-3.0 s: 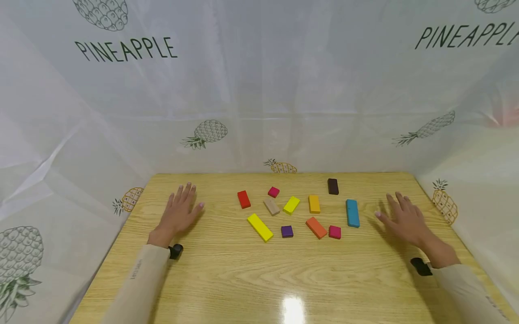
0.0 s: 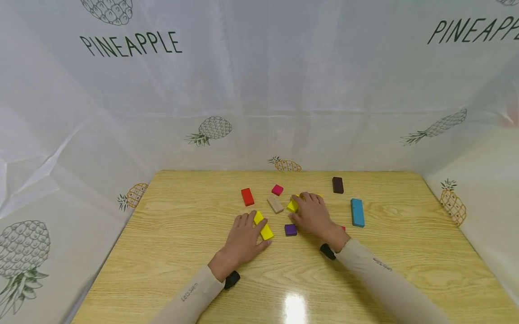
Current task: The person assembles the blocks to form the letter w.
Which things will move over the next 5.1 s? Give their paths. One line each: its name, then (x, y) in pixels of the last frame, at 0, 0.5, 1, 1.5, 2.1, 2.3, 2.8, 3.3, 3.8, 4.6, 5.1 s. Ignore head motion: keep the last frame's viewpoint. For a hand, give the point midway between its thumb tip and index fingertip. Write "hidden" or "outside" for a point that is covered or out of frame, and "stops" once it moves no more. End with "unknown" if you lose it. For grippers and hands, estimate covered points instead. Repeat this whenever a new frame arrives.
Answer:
long yellow block: (264, 226) (262, 225) (241, 222) (207, 221) (199, 223) stops
short yellow block: (293, 205) (293, 206) (293, 205) (293, 204) (293, 203) (294, 204) (292, 203) (272, 198) (244, 202) (216, 203) (205, 203)
left hand: (270, 235) (269, 235) (246, 231) (212, 228) (203, 231) (203, 230) (199, 227) (199, 227) unknown
right hand: (293, 208) (295, 209) (295, 209) (295, 209) (295, 208) (295, 208) (294, 207) (273, 203) (244, 206) (215, 204) (203, 204)

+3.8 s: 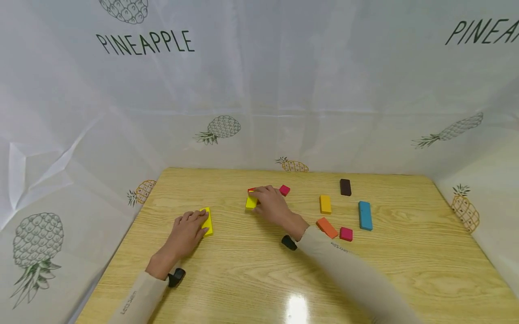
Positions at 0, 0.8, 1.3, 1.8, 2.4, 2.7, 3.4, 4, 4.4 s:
short yellow block: (251, 202) (223, 201) (212, 201) stops
right hand: (251, 205) (222, 203) (211, 202) (207, 205) (211, 207) (226, 211) (284, 223) (300, 234) (301, 236)

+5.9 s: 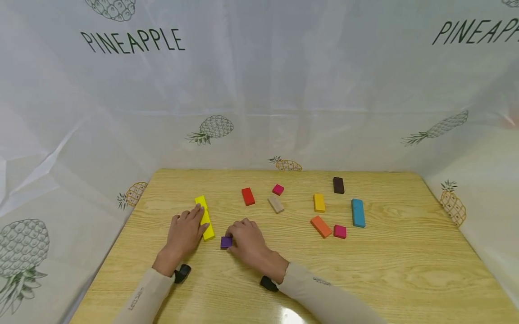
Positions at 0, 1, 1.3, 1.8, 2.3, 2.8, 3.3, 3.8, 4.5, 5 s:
red rectangular block: (248, 196) (248, 196) (248, 196) (248, 196) (248, 196) (247, 196) (245, 201) (236, 217) (232, 226) (234, 226)
right hand: (226, 248) (220, 246) (231, 235) (263, 209) (251, 199) (247, 196) (244, 203) (236, 220) (233, 232) (245, 218)

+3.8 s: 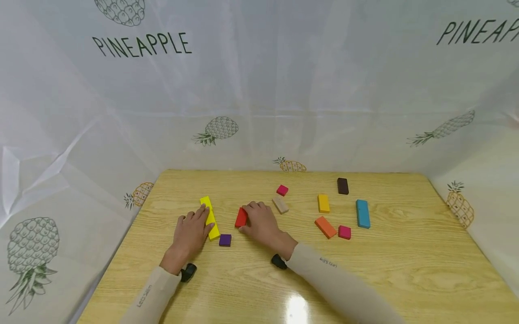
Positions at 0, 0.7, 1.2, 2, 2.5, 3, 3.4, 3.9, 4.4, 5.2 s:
natural wood block: (281, 204) (281, 204) (281, 204) (280, 204) (278, 207) (260, 208) (249, 206) (245, 207) stops
right hand: (240, 221) (237, 232) (250, 218) (280, 205) (278, 210) (259, 211) (247, 208) (244, 208) stops

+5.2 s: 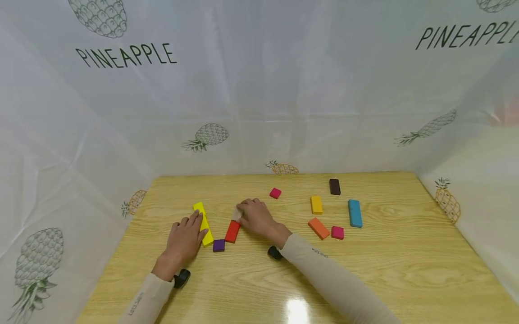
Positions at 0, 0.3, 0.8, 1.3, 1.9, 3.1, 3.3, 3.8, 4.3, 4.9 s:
pink square block: (275, 193) (275, 193) (275, 194) (276, 195) (273, 196) (255, 205) (253, 205) (252, 205) stops
left hand: (203, 226) (202, 226) (231, 226) (234, 230) stops
right hand: (237, 216) (238, 216) (265, 199) (277, 196) (273, 199) (255, 207) (253, 207) stops

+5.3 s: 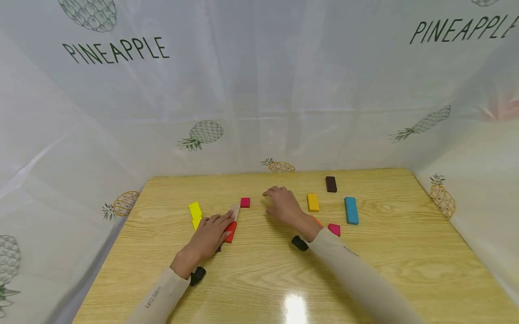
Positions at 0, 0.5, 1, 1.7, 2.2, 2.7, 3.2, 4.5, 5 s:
orange rectangular block: (316, 221) (316, 221) (316, 221) (315, 228) (299, 224) (273, 218) (259, 215) (255, 213) (255, 214)
right hand: (266, 206) (298, 213) (310, 225) (318, 231) (301, 227) (273, 220) (258, 217) (259, 216) (282, 215)

